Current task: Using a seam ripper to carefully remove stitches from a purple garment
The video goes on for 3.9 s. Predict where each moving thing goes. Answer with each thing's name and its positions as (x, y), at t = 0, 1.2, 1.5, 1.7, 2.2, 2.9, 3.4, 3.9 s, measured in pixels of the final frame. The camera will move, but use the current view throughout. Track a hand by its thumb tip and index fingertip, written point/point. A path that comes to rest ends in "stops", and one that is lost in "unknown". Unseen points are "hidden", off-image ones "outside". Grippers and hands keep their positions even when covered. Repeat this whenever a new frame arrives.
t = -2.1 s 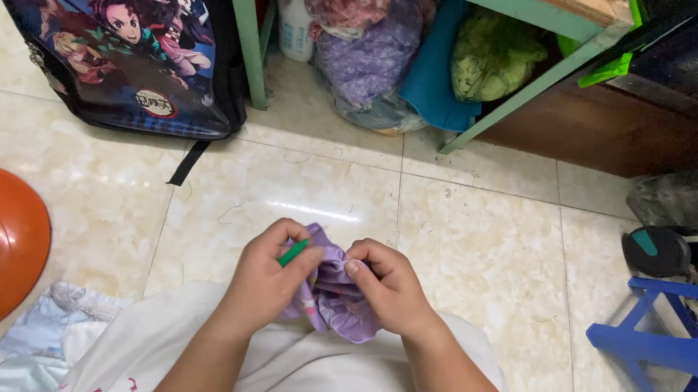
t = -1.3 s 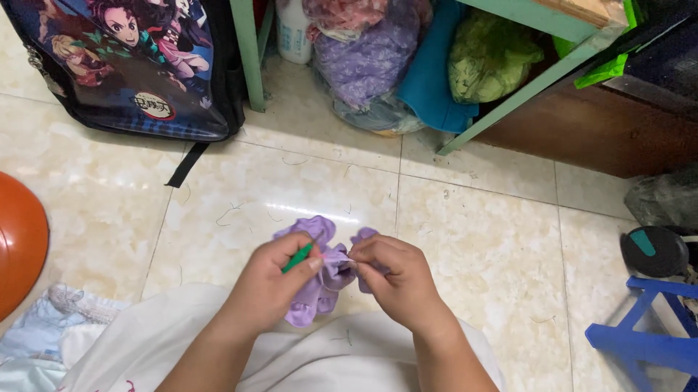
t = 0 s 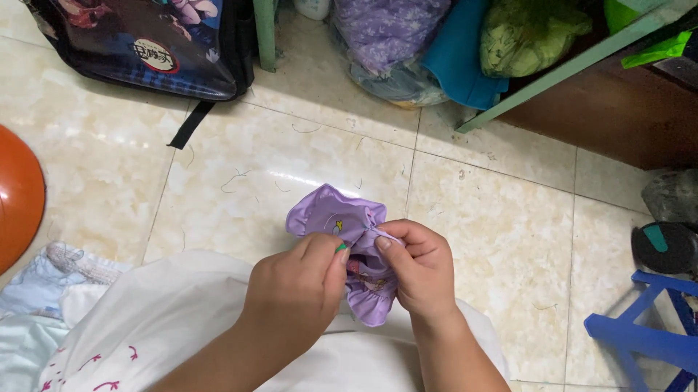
purple satin garment: (351, 242) (355, 269) (356, 261) (356, 244) stops
green-handled seam ripper: (342, 248) (327, 255) (316, 255) (325, 252) (345, 256) stops
left hand: (341, 257)/(339, 248) (343, 264)/(345, 264) (333, 264)/(334, 269) (343, 261)/(338, 250) (344, 266)/(345, 254) stops
right hand: (384, 244)/(376, 234) (378, 259)/(365, 251) (381, 258)/(374, 257) (383, 244)/(379, 243) (389, 246)/(383, 238) stops

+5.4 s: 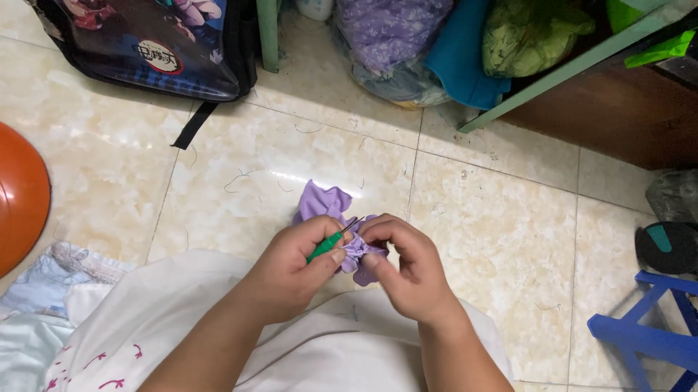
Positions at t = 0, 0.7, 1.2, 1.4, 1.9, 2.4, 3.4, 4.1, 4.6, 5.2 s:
purple satin garment: (340, 226) (355, 223) (351, 232) (352, 227) (347, 268) (354, 241) (349, 248) (352, 263) (355, 248) (352, 248)
green-handled seam ripper: (327, 244) (355, 271) (354, 268) (355, 264) (333, 246) (354, 266) (356, 265) (334, 253) (339, 259) (319, 243)
left hand: (338, 257)/(347, 256) (355, 282)/(353, 274) (355, 283)/(353, 271) (358, 277)/(354, 269) (334, 256)/(332, 247) (357, 278)/(349, 277) (359, 277)/(356, 270) (355, 262)/(353, 241) (358, 269)/(353, 256) (336, 251)/(343, 253)
right hand: (369, 260)/(362, 245) (388, 252)/(392, 255) (388, 252)/(393, 255) (382, 255)/(385, 259) (373, 262)/(376, 267) (393, 255)/(397, 256) (391, 255)/(397, 255) (375, 261)/(379, 264) (385, 258)/(384, 264) (380, 262)/(385, 271)

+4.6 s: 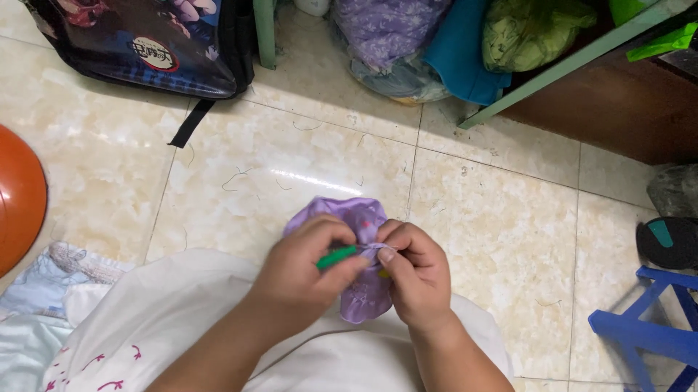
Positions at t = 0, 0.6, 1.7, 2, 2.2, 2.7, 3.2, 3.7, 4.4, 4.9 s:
purple satin garment: (354, 245) (352, 245) (352, 222) (344, 243) (349, 260) (346, 232) (352, 230) (347, 249) (339, 209) (346, 223)
green-handled seam ripper: (338, 256) (318, 240) (323, 250) (330, 251) (325, 245) (323, 238) (322, 244) (325, 254) (340, 258) (323, 254)
left hand: (358, 266)/(353, 253) (336, 248)/(343, 249) (346, 263)/(335, 274) (353, 263)/(341, 270) (344, 259)/(336, 265) (343, 242)/(338, 252) (346, 254)/(335, 241) (344, 255)/(344, 244) (354, 263)/(364, 250) (348, 256)/(354, 242)
right hand: (384, 255)/(384, 260) (380, 259)/(384, 268) (388, 241)/(384, 257) (368, 251)/(369, 256) (366, 251)/(367, 263) (376, 247)/(370, 225) (365, 256)/(368, 224) (363, 262)/(360, 263) (366, 258)/(369, 251) (374, 257)/(373, 251)

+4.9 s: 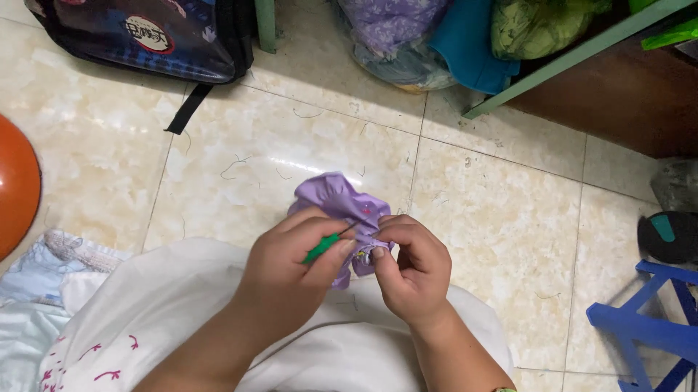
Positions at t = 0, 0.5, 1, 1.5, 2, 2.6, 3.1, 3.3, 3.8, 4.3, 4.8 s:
purple satin garment: (347, 216) (350, 252) (356, 215) (351, 241) (352, 235) (352, 240) (347, 239) (346, 239) (335, 226) (352, 238) (353, 244)
green-handled seam ripper: (323, 247) (326, 233) (325, 233) (351, 264) (342, 244) (355, 257) (355, 253) (354, 253) (337, 237) (327, 240) (360, 260)
left hand: (349, 250)/(356, 236) (352, 243)/(348, 246) (344, 243)/(345, 250) (349, 282)/(353, 266) (342, 260)/(351, 251) (354, 270)/(361, 257) (353, 266)/(359, 258) (352, 264)/(358, 256) (340, 249)/(346, 241) (337, 244)/(335, 237) (357, 273)/(359, 269)
right hand: (375, 251)/(375, 245) (381, 254)/(383, 250) (380, 248)/(379, 248) (388, 244)/(388, 240) (376, 254)/(375, 252) (394, 244)/(393, 240) (395, 245)/(393, 241) (392, 248)/(391, 244) (358, 259)/(356, 260) (388, 257)/(387, 256) (408, 247)/(406, 244)

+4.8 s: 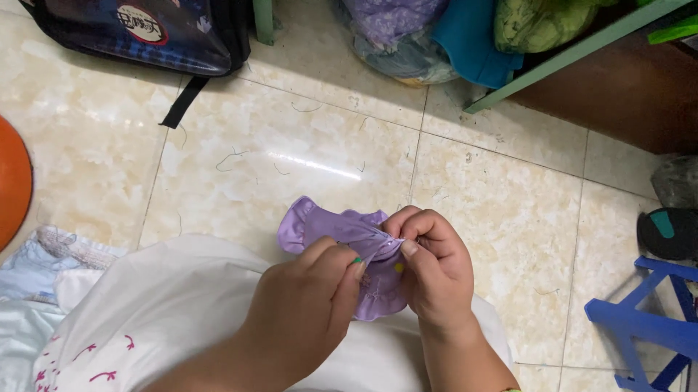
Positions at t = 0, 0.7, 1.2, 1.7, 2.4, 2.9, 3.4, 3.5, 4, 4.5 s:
purple satin garment: (351, 244) (352, 238) (351, 235) (344, 244) (338, 210) (353, 219) (345, 232) (345, 232) (348, 223) (347, 226)
green-handled seam ripper: (358, 260) (357, 260) (357, 258) (337, 250) (330, 250) (333, 250) (352, 262) stops
left hand: (355, 274)/(357, 269) (354, 273)/(355, 270) (354, 273)/(356, 266) (356, 256)/(362, 239) (346, 258)/(355, 257) (349, 257)/(345, 247) (354, 275)/(354, 265) (355, 274)/(354, 266) (353, 272)/(350, 258) (354, 273)/(350, 255)
right hand: (407, 247)/(405, 244) (403, 250)/(402, 245) (399, 251)/(398, 249) (381, 258)/(381, 256) (358, 264)/(367, 246) (377, 248)/(378, 247) (389, 248)/(392, 245) (388, 248)/(392, 245) stops

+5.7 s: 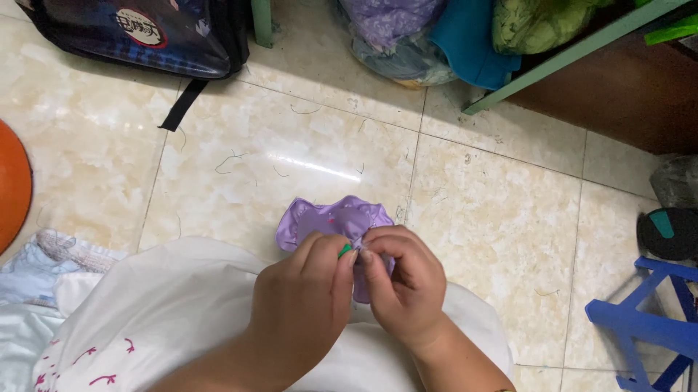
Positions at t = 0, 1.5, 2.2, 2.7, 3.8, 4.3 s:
left hand: (347, 262)/(346, 245) (349, 273)/(349, 265) (350, 262)/(346, 261) (343, 252)/(343, 246) (350, 273)/(347, 263) (349, 270)/(347, 262)
right hand: (367, 256)/(367, 252) (383, 244)/(385, 243) (372, 254)/(373, 249) (375, 250)/(377, 247) (388, 246)/(392, 243) (386, 248)/(388, 246)

